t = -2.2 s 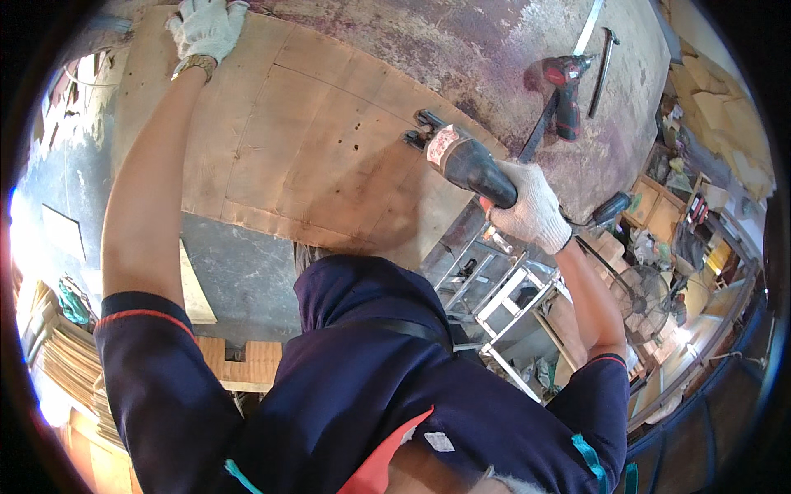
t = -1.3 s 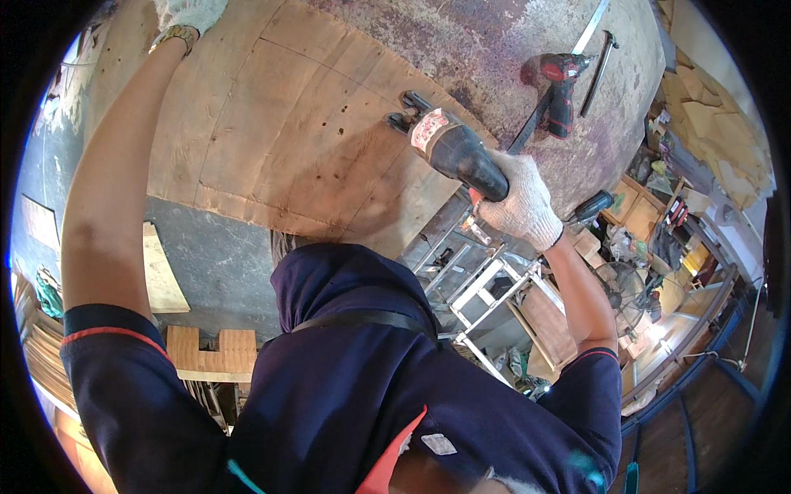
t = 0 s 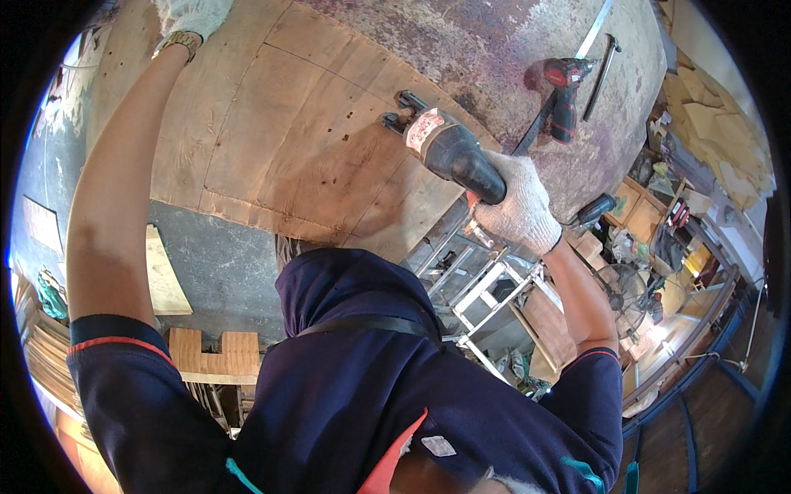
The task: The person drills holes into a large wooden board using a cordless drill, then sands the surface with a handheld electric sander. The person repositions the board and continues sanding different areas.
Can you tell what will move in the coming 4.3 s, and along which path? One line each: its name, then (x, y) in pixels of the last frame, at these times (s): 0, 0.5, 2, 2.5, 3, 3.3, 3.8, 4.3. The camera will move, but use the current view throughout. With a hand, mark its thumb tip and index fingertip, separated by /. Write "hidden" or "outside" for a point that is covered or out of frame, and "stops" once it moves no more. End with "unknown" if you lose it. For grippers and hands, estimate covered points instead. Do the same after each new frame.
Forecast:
black cordless jigsaw: (447, 149) (444, 147) (430, 140) (422, 135) (414, 129) (413, 125) (401, 120) (398, 115)
right hand: (474, 197)/(474, 173) (471, 195)/(471, 171) (456, 195)/(456, 164) (449, 190)/(453, 161) (442, 185)/(448, 157) (444, 182)/(441, 150) (439, 173)/(432, 142) (436, 166)/(428, 137)

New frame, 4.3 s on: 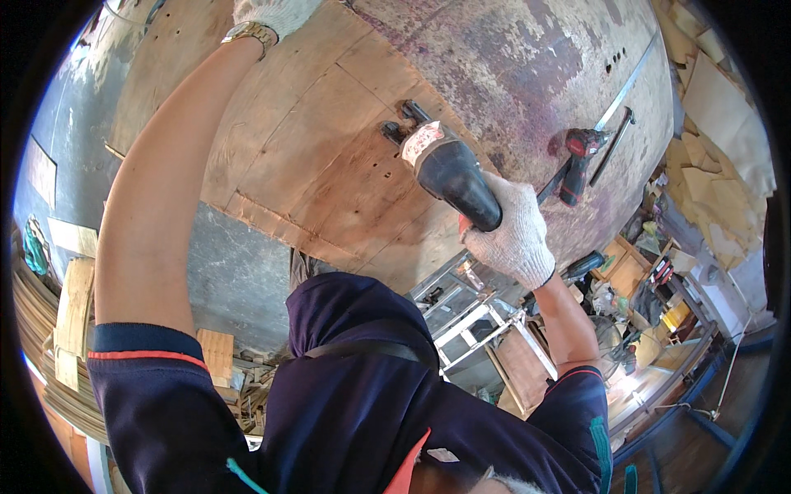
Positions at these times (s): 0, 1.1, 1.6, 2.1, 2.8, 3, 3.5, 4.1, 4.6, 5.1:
black cordless jigsaw: (444, 167) (440, 165) (436, 162) (429, 161) (422, 159) (421, 158) (416, 149) (414, 146) (414, 138) (410, 138)
large plywood board: (318, 130) (315, 131) (314, 129) (309, 130) (305, 130) (307, 129) (304, 127) (295, 135) stops
right hand: (470, 220)/(467, 192) (466, 223)/(463, 192) (455, 221)/(464, 193) (446, 223)/(452, 186) (438, 224)/(445, 179) (438, 223)/(445, 179) (437, 214)/(444, 172) (439, 202)/(443, 172) (437, 197)/(438, 165) (437, 197)/(438, 167)

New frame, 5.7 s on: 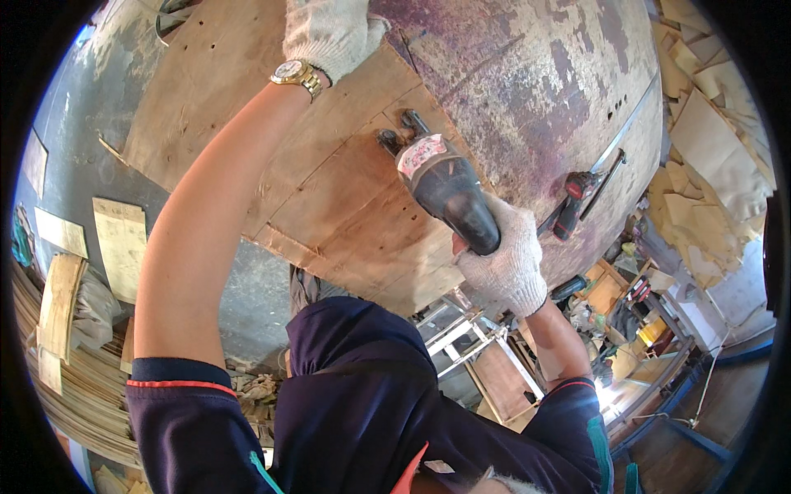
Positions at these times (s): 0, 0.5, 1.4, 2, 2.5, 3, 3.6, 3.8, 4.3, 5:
black cordless jigsaw: (441, 182) (435, 176) (428, 169) (420, 156) (476, 250) (492, 321) (483, 336) (483, 344) (470, 348) (459, 346)
large plywood board: (328, 154) (326, 150) (326, 152) (320, 147) (325, 150) (354, 146) (362, 99) (379, 108) (373, 131) (453, 84)
left hand: (372, 18)/outside (374, 19)/outside (375, 21)/outside (379, 18)/outside (377, 20)/outside (360, 1)/outside (272, 147)/(287, 137) (287, 142)/(313, 128) (278, 134)/(266, 99) outside
right hand: (462, 238)/(464, 207) (458, 232)/(458, 208) (447, 227)/(451, 197) (436, 221)/(447, 185) (480, 307)/(492, 274) (482, 351)/(486, 342) (476, 357)/(479, 347) (478, 357)/(480, 351) (471, 355)/(470, 350) (458, 357)/(458, 352)

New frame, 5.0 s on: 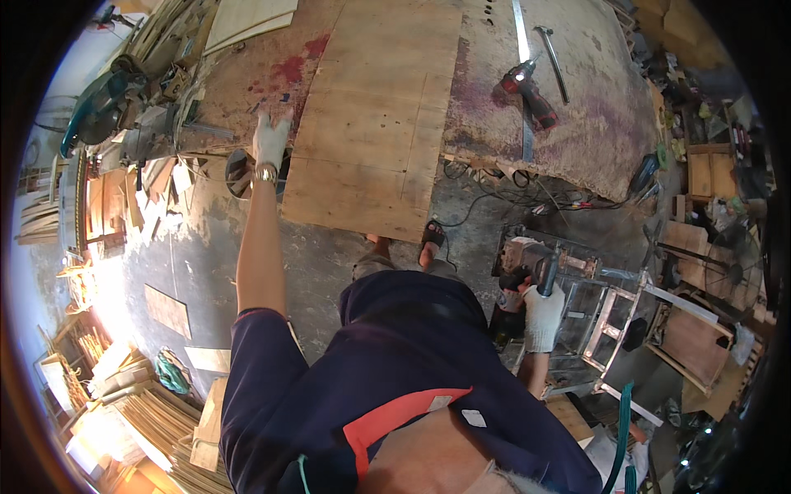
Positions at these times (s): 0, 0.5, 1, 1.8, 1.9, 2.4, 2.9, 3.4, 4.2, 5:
black cordless jigsaw: (522, 272) (471, 221) (440, 180) (430, 174) (427, 176) (429, 176) (428, 177) (424, 177) (414, 175) (408, 174)
left hand: (290, 113)/(264, 112) (321, 176)/(296, 175) (320, 177)/(296, 177) (320, 176)/(306, 183) (320, 177)/(305, 184) (321, 178)/(309, 185) (324, 184)/(313, 194) stops
right hand: (528, 284)/(527, 280) (485, 252)/(486, 232) (466, 201)/(461, 178) (455, 190)/(446, 174) (454, 191)/(445, 175) (453, 192)/(446, 176) (453, 194)/(444, 177) (450, 188)/(441, 176) (438, 190)/(430, 175) (432, 189)/(426, 176)

